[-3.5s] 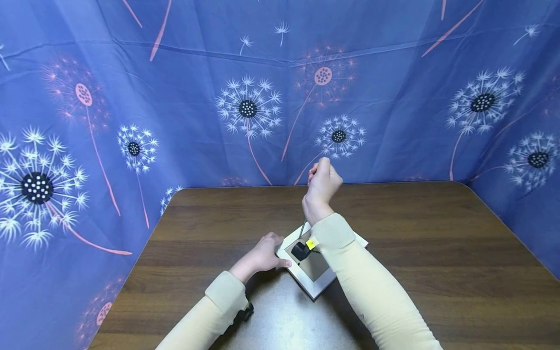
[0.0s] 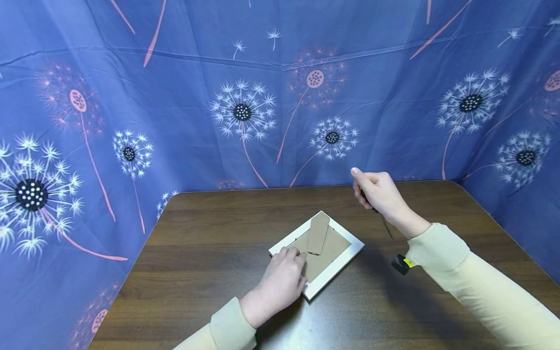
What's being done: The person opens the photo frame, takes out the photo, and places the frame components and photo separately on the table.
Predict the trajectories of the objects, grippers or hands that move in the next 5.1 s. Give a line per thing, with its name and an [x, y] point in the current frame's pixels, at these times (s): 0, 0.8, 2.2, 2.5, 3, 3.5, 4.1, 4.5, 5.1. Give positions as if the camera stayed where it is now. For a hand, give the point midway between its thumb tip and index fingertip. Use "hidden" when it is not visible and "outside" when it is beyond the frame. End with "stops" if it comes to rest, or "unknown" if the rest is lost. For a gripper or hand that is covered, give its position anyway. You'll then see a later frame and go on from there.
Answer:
black and yellow screwdriver: [377, 211] [362, 206] [360, 216] [360, 216] [359, 216] [362, 218] [367, 220] [369, 221] [372, 225]
left hand: [311, 268] [324, 292] [328, 289] [327, 288] [323, 290] [320, 290] [317, 289] [316, 288] [312, 288]
right hand: [363, 184] [338, 202] [329, 214] [329, 214] [330, 215] [328, 213] [333, 216] [335, 216] [339, 219]

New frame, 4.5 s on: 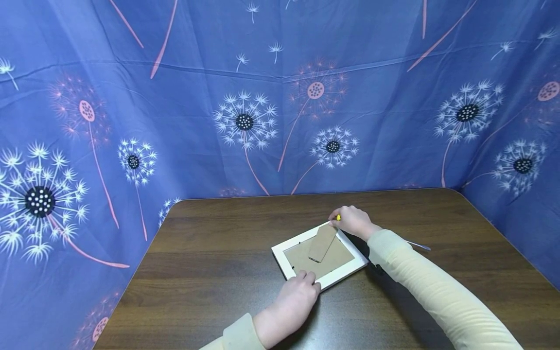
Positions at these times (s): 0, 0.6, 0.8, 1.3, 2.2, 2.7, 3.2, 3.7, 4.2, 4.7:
black and yellow screwdriver: [370, 227] [372, 232] [375, 232] [376, 234] [379, 237] [379, 237] [378, 237] [379, 237] stops
left hand: [318, 294] [313, 294] [311, 294] [308, 293] [299, 285] [297, 282] [298, 282] [294, 280] [294, 276] [292, 273]
right hand: [336, 223] [340, 226] [342, 226] [345, 229] [350, 232] [351, 234] [352, 235] [353, 237] [356, 239] [357, 241]

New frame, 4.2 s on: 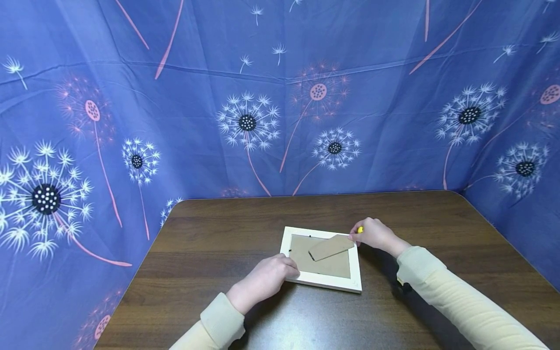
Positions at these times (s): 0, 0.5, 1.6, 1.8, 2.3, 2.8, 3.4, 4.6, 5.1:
black and yellow screwdriver: [381, 240] [382, 242] [383, 246] [384, 247] [385, 249] [386, 251] [386, 253] [388, 254] [392, 218]
left hand: [295, 276] [293, 273] [291, 266] [292, 266] [290, 261] [290, 260] [289, 257] [288, 256] [282, 249]
right hand: [357, 240] [359, 242] [363, 247] [363, 248] [364, 252] [366, 254] [366, 255] [367, 257] [373, 216]

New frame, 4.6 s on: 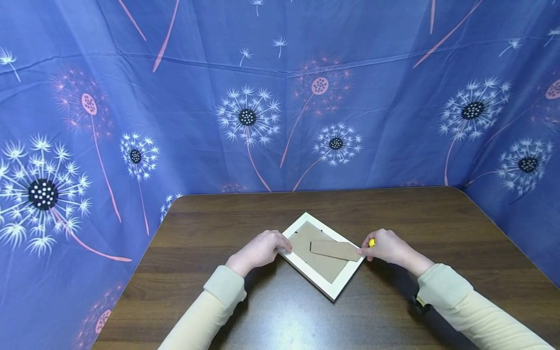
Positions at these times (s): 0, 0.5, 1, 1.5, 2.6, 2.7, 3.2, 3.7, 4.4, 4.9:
black and yellow screwdriver: [388, 251] [394, 215] [381, 206] [369, 214] [351, 226] [351, 226] [349, 228] [347, 227] [343, 226] [334, 213]
right hand: [368, 254] [375, 213] [418, 182] [422, 199] [394, 215] [394, 216] [392, 219] [390, 218] [384, 214] [368, 193]

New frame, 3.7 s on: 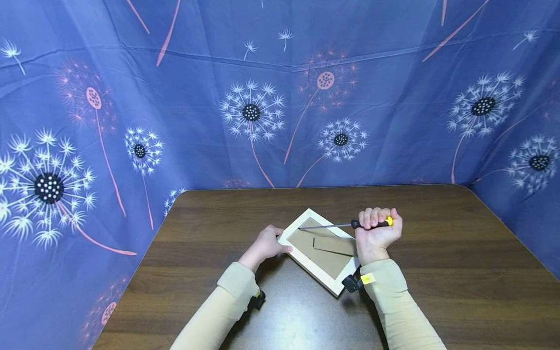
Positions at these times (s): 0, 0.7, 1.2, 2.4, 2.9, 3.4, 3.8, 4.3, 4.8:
black and yellow screwdriver: [351, 225] [347, 223] [338, 210] [312, 189] [304, 175] [304, 177] [308, 185] [324, 200] [346, 205]
right hand: [395, 216] [389, 212] [373, 191] [327, 159] [314, 153] [314, 152] [318, 155] [348, 173] [382, 183]

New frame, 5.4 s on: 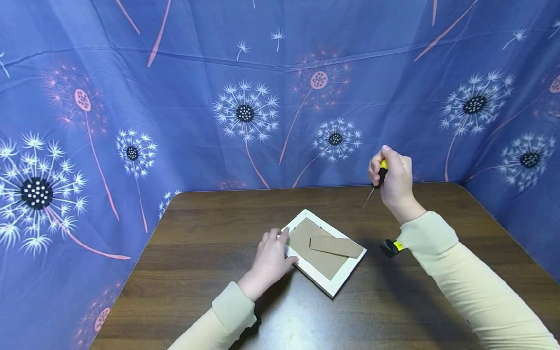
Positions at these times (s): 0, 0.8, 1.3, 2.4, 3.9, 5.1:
black and yellow screwdriver: [375, 186] [366, 208] [373, 230] [373, 234] [371, 239] [373, 244]
left hand: [298, 245] [340, 283] [337, 293] [336, 291] [331, 296] [321, 300]
right hand: [388, 159] [342, 206] [337, 227] [340, 233] [349, 241] [356, 249]

